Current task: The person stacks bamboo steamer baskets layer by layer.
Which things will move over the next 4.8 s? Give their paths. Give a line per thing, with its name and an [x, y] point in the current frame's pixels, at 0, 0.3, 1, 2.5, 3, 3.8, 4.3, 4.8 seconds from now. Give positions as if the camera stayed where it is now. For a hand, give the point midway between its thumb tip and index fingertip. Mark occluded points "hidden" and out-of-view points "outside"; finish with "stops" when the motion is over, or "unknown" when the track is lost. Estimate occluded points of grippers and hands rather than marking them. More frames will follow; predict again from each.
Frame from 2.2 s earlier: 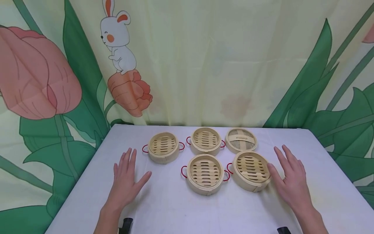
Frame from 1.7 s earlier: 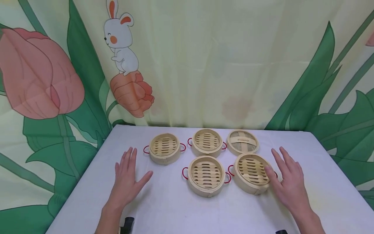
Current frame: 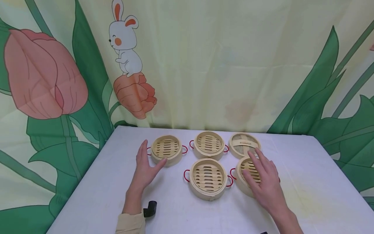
bamboo steamer basket with red handles: [208, 179] [208, 179] [208, 179] [208, 179] [207, 178] [207, 178] [204, 174] [199, 165]
right hand: [248, 162] [243, 163] [236, 165] [215, 185] [214, 193] [214, 195] [213, 191] [207, 183]

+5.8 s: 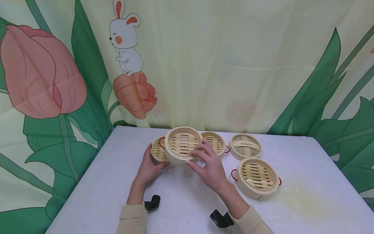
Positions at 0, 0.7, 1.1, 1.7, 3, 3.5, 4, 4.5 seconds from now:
bamboo steamer basket with red handles: [183, 145] [178, 142] [173, 140] [166, 141] stops
right hand: [190, 161] [183, 156] [177, 152] [168, 150] [167, 153] [168, 153] [175, 150] [186, 144]

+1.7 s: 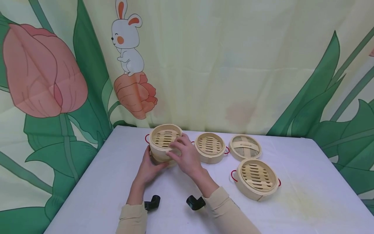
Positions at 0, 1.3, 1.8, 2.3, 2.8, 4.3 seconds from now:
right hand: [169, 150] [167, 153] [169, 153] [175, 150] [187, 144] [211, 152]

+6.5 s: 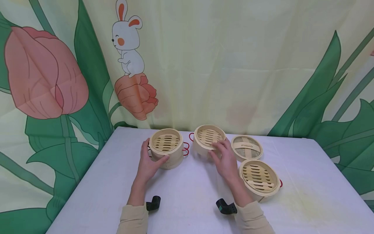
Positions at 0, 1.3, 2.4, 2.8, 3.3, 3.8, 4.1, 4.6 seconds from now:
bamboo steamer basket with red handles: [209, 140] [196, 125] [178, 125] [168, 130] [163, 134] stops
right hand: [212, 150] [200, 136] [181, 135] [172, 140] [166, 142] stops

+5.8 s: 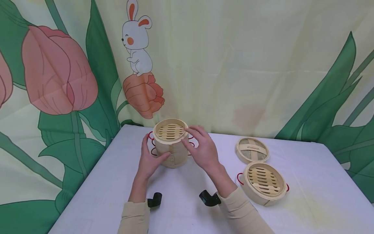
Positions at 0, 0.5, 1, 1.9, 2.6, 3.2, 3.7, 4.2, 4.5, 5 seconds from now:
left hand: [160, 143] [157, 141] [161, 134] [164, 134] stops
right hand: [185, 135] [205, 135] [221, 142] [247, 153] [267, 169] [270, 181] [271, 190] [271, 196] stops

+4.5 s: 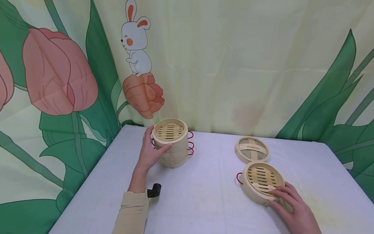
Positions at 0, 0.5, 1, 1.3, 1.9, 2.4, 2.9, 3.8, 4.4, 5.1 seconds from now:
bamboo steamer basket with red handles: [263, 182] [264, 180] [256, 168] [249, 157] [226, 135] [217, 127] [207, 121] [185, 117] [171, 120] [167, 124]
right hand: [271, 198] [272, 196] [264, 185] [258, 174] [233, 149] [223, 140] [212, 134] [189, 126] [173, 127] [168, 130]

